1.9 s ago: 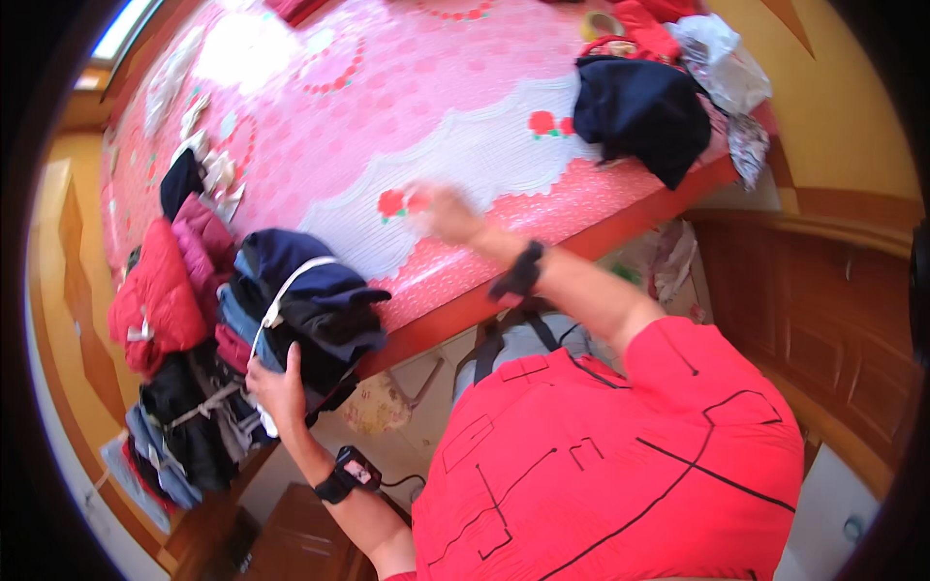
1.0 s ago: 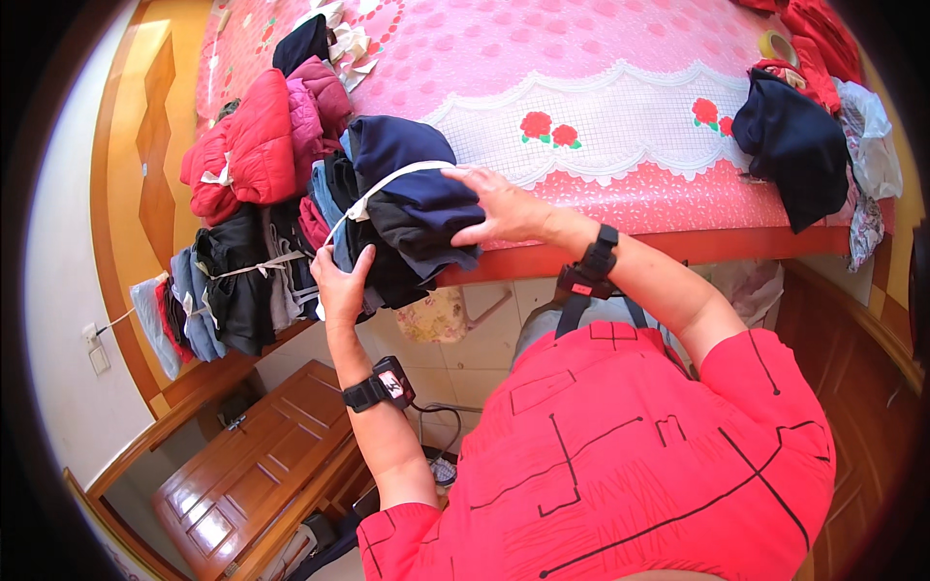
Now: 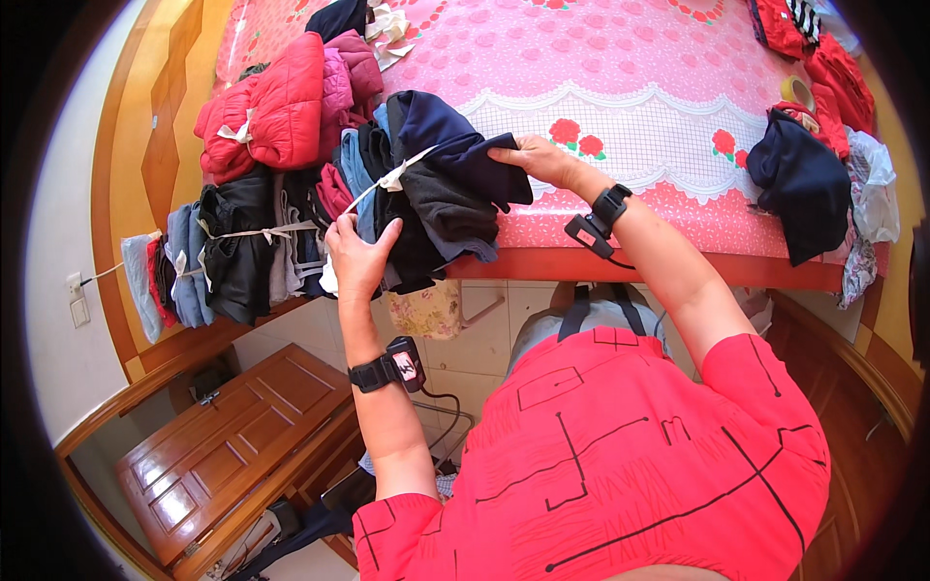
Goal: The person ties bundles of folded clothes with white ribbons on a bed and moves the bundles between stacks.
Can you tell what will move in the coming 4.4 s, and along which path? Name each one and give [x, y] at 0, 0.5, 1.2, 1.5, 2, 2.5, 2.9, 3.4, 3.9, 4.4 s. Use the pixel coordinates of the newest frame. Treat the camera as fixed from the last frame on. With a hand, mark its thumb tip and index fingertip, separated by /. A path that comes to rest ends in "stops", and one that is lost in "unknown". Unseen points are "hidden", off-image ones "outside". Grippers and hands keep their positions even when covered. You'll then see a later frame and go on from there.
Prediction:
ribbon-tied bundle of black, red and blue trousers: [410, 189] [412, 189] [411, 188] [408, 188] [408, 186] [404, 188] [428, 187] [439, 182] [487, 140] [516, 130]
left hand: [397, 225]/[353, 216] [400, 223]/[355, 215] [400, 222]/[355, 215] [397, 224]/[354, 220] [400, 224]/[356, 217] [388, 228]/[358, 215] [361, 263]/[367, 255] [381, 252]/[381, 238] [451, 205]/[407, 176] [494, 183]/[454, 148]
right hand: [490, 153]/[486, 159] [499, 141]/[491, 151] [495, 189]/[490, 176] [484, 223]/[485, 177] [502, 214]/[498, 202] [453, 203]/[465, 141] [494, 191]/[503, 130] [496, 162]/[505, 149] [595, 140]/[580, 151] [654, 175]/[648, 178]

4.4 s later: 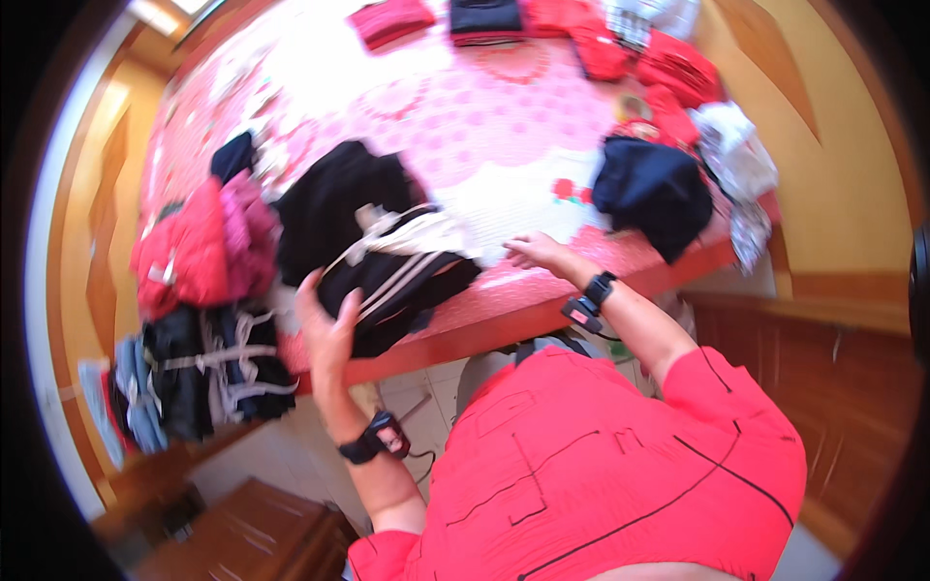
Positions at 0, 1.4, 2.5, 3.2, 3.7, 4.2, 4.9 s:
ribbon-tied bundle of black, red and blue trousers: [369, 244] [372, 248] [358, 262] stops
loose navy garment: [652, 192] [730, 161] [508, 327] [544, 333] [538, 228] [540, 236] [508, 260]
left hand: [354, 293]/[321, 271] [337, 318]/[314, 301] [413, 398]/[397, 374] [437, 365]/[421, 348] [395, 377]/[387, 366] [358, 455]/[352, 446] [377, 567]/[373, 565]
right hand: [507, 243]/[506, 248] [792, 170]/[782, 143] [643, 53]/[611, 52] [666, 46]/[632, 27] [583, 182]/[569, 176] [585, 216]/[579, 182] [434, 306]/[427, 278]

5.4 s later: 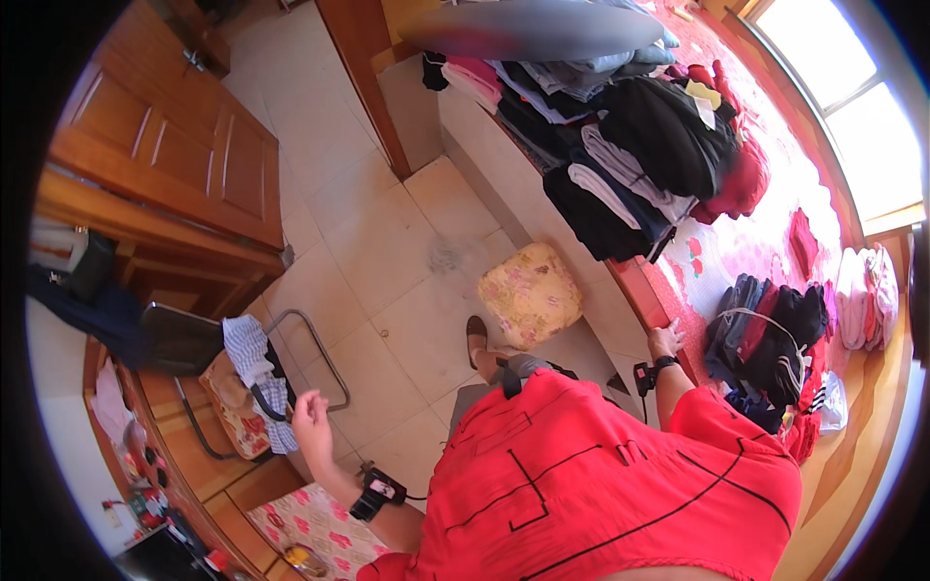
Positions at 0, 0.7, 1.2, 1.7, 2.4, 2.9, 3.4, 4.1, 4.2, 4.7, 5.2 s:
left hand: [317, 396]/[318, 391] [395, 177]/[401, 175] [476, 139]/[483, 133] [507, 123]/[512, 126] [476, 78]/[469, 72] [482, 27]/[469, 2] [467, 127]/[475, 125] [592, 302]/[600, 297] [610, 312]/[618, 307] [678, 295]/[674, 287] [701, 298]/[698, 312]
right hand: [659, 329]/[678, 318] [602, 302]/[611, 289] outside [581, 42]/[599, 20] [588, 31]/[608, 18] [570, 26]/[601, 17] [527, 215]/[532, 206] [537, 506]/[539, 504] [546, 509]/[547, 506] [699, 462]/[699, 458] [753, 403]/[744, 391]

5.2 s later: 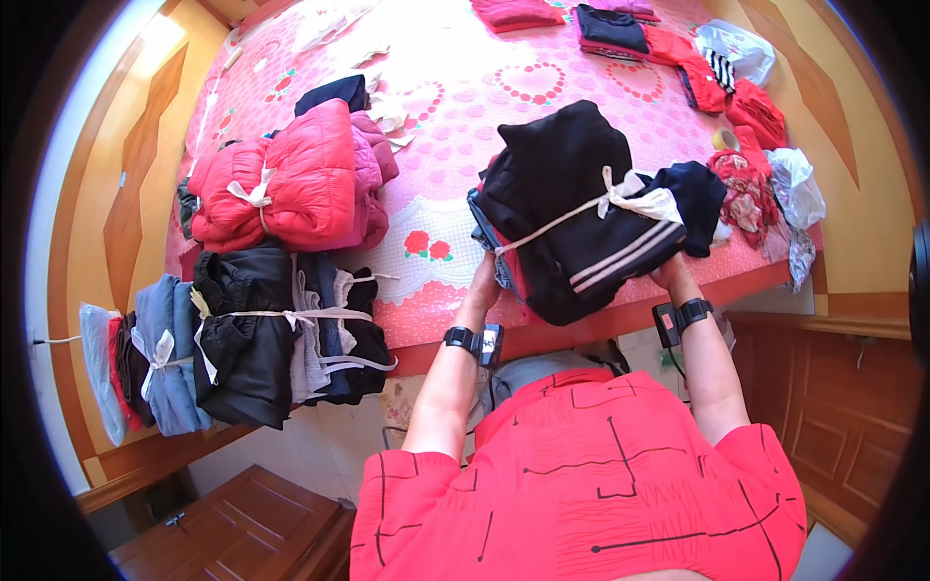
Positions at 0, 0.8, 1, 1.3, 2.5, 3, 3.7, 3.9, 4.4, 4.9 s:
ribbon-tied bundle of black, red and blue trousers: [570, 214] [538, 202] [500, 204] [461, 210] [438, 223] [416, 242] [481, 186] [482, 177] [474, 170] [481, 181]
left hand: [486, 245]/[507, 245] [431, 258]/[457, 255] [393, 267]/[416, 264] [388, 277]/[408, 269] [407, 236]/[368, 205] [419, 268]/[435, 254] [510, 247]/[477, 220] [517, 251]/[484, 214] [506, 254]/[477, 219] [478, 229]/[475, 226]
right hand: [659, 223]/[638, 220] [618, 226]/[598, 234] [584, 228]/[565, 238] [542, 227]/[527, 236] [534, 246]/[529, 215] [494, 230]/[476, 169] [624, 152]/[608, 143] [634, 162]/[615, 148] [623, 155]/[604, 146] [628, 154]/[611, 147]

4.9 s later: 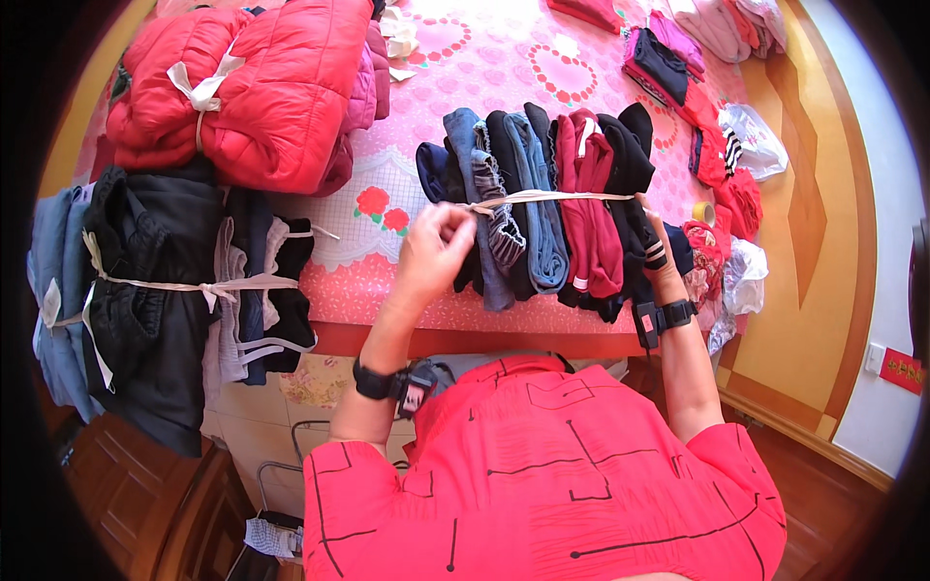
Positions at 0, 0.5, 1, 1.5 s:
ribbon-tied bundle of black, red and blue trousers: [541, 203] [542, 204] [539, 194] [527, 184]
left hand: [473, 226]/[469, 220] [492, 136]/[476, 115] [466, 126]/[463, 116] [437, 117]/[435, 113]
right hand: [647, 211]/[630, 191] [645, 210]/[628, 187] [643, 191]/[623, 171] [617, 170]/[605, 148]

